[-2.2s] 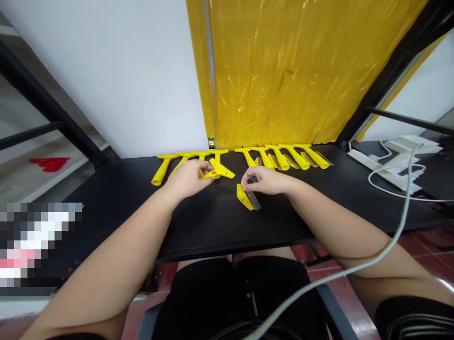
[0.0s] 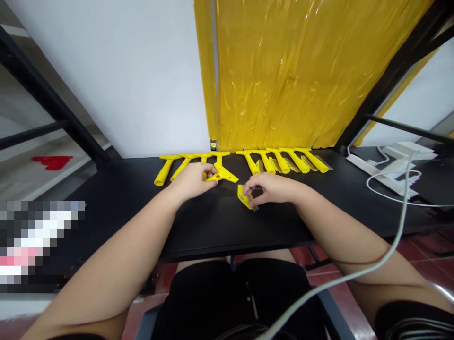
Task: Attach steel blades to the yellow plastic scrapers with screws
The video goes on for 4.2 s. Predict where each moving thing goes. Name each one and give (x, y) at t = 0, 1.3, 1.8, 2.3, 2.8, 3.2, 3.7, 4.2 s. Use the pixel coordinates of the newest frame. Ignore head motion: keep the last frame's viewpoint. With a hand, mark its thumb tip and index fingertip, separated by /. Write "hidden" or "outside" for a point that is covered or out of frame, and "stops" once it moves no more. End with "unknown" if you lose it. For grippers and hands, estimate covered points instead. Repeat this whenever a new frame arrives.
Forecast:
yellow plastic scraper: (215, 176) (212, 175) (207, 184) (228, 168) (232, 166) stops
small yellow clamp plate: (243, 196) (241, 169) stops
steel blade: (253, 202) (247, 173) (246, 169) (247, 169) (247, 169) (247, 169) hidden hidden
left hand: (217, 182)/(216, 176) (215, 181)/(214, 175) (217, 176)/(214, 169) (229, 161)/(228, 157) (235, 158)/(233, 156) (217, 157)/(217, 154) (220, 171)/(221, 161) (219, 172)/(220, 164)
right hand: (251, 207)/(245, 198) (245, 181)/(240, 176) (247, 174)/(244, 166) (253, 174)/(249, 169) (252, 175)/(248, 170) (250, 172)/(247, 166) (234, 178)/(229, 168) (233, 178)/(230, 173)

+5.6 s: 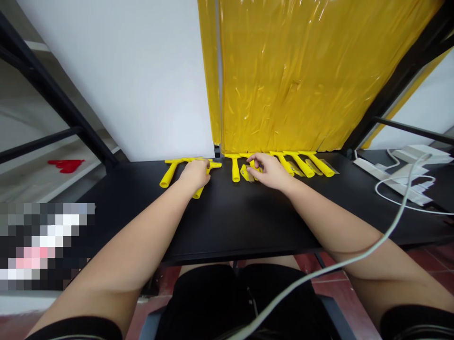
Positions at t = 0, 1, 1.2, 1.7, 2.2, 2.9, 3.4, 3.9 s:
yellow plastic scraper: (204, 181) (229, 196) (232, 198) stops
small screwdriver: (255, 165) (252, 169) (251, 170) (248, 173) stops
left hand: (208, 177)/(208, 168) (233, 205)/(239, 192) (235, 207)/(240, 195) stops
right hand: (249, 169)/(249, 163) (251, 161)/(256, 158) (250, 164)/(254, 161) (245, 167)/(252, 163) (243, 171)/(252, 165) (245, 157)/(248, 162) (248, 152)/(248, 164) (250, 151)/(249, 165)

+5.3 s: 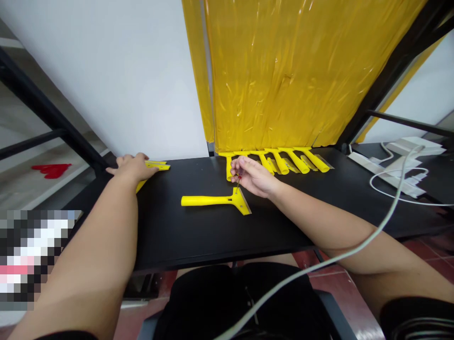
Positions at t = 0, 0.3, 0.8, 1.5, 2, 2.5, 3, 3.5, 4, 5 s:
small screwdriver: (238, 177) (241, 173) (240, 175) (244, 172) (245, 183) (241, 186) stops
yellow plastic scraper: (144, 179) (137, 187) stops
left hand: (163, 165)/(148, 159) (225, 198)/(228, 187) (229, 207)/(232, 197) (230, 207)/(228, 201) stops
right hand: (238, 159)/(240, 168) (242, 152)/(238, 161) (241, 154)/(242, 163) (247, 147)/(243, 165) (239, 161)/(244, 177) (238, 169)/(243, 178) (241, 181)/(237, 183) (242, 166)/(245, 182) (241, 165)/(241, 181) (240, 169)/(239, 177)

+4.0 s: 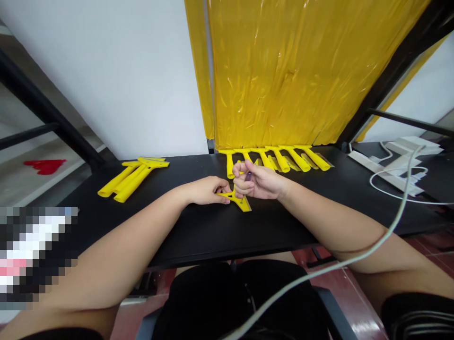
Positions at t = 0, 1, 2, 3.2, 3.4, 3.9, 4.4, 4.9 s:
yellow plastic scraper: (226, 195) (226, 195) (226, 195) (223, 187) (223, 187) (210, 178) (217, 179) (217, 177)
small screwdriver: (245, 181) (243, 182) (246, 180) (248, 171) (248, 170) (247, 180) (244, 175) (246, 172)
left hand: (230, 204)/(227, 198) (231, 203)/(227, 198) (231, 203)/(227, 198) (231, 194)/(228, 189) (230, 193)/(228, 188) (214, 186)/(211, 181) (224, 186)/(218, 181) (224, 182)/(219, 178)
right hand: (243, 162)/(242, 178) (242, 165)/(240, 174) (242, 157)/(244, 180) (234, 182)/(235, 178) (236, 177)/(237, 175) (237, 192)/(237, 190) (233, 188)/(233, 178) (231, 184)/(235, 176)

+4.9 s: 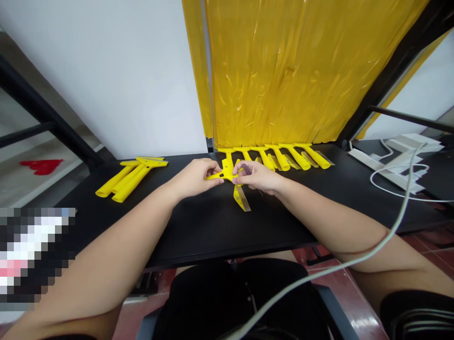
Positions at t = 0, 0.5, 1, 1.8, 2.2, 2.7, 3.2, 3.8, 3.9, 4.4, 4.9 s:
yellow plastic scraper: (216, 176) (213, 174) (207, 182) (255, 161) stops
small yellow clamp plate: (238, 198) (238, 198) (238, 198) (239, 199) (230, 198) (216, 184) (218, 173) stops
steel blade: (244, 198) (244, 198) (244, 198) (244, 198) (235, 196) (220, 181) (222, 172) stops
tiny silver screw: hidden hidden hidden hidden hidden (216, 193) (216, 193) (216, 192) (216, 192) (213, 178) (216, 167)
left hand: (223, 182)/(218, 177) (218, 180)/(212, 178) (223, 166)/(211, 169) (238, 204)/(247, 201) (229, 201)/(234, 201) (214, 186)/(220, 184) (218, 176)/(222, 172) (216, 192)/(215, 194) (215, 190)/(215, 191) (212, 178)/(213, 180) (216, 168)/(215, 170)
right hand: (230, 183)/(234, 175) (236, 179)/(238, 179) (229, 178)/(233, 182) (249, 163)/(257, 162) (249, 164)/(256, 164) (249, 165)/(255, 166) (250, 165)/(255, 166) (249, 168)/(253, 167) stops

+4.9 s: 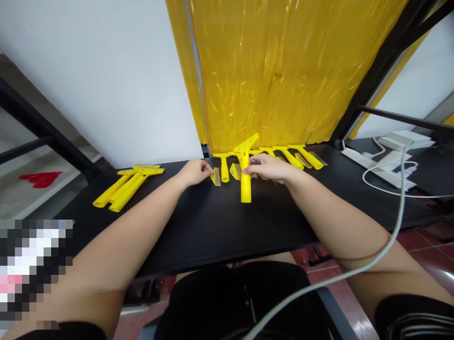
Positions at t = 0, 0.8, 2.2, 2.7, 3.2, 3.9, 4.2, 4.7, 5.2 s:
yellow plastic scraper: (245, 168) (206, 168) (206, 170) (206, 170) (206, 170) (201, 167) (182, 179) (178, 178) (184, 170)
small screwdriver: hidden hidden (295, 150) (335, 139) (323, 147) (280, 153) (273, 175) (275, 197) hidden
left hand: (212, 173)/(211, 175) (211, 172)/(205, 176) (183, 172)/(183, 172) (176, 167)/(170, 167) (169, 158)/(173, 159) (202, 173)/(204, 167) (192, 175)/(182, 180) (180, 187)/(181, 180) (196, 170)/(189, 172)
right hand: (243, 174)/(247, 173) (231, 177)/(232, 175) (292, 143)/(296, 141) (327, 139)/(334, 136) (323, 135)/(329, 136) (275, 156)/(273, 153) (269, 174)/(266, 168) (269, 200)/(267, 191) (221, 195)/(217, 186)

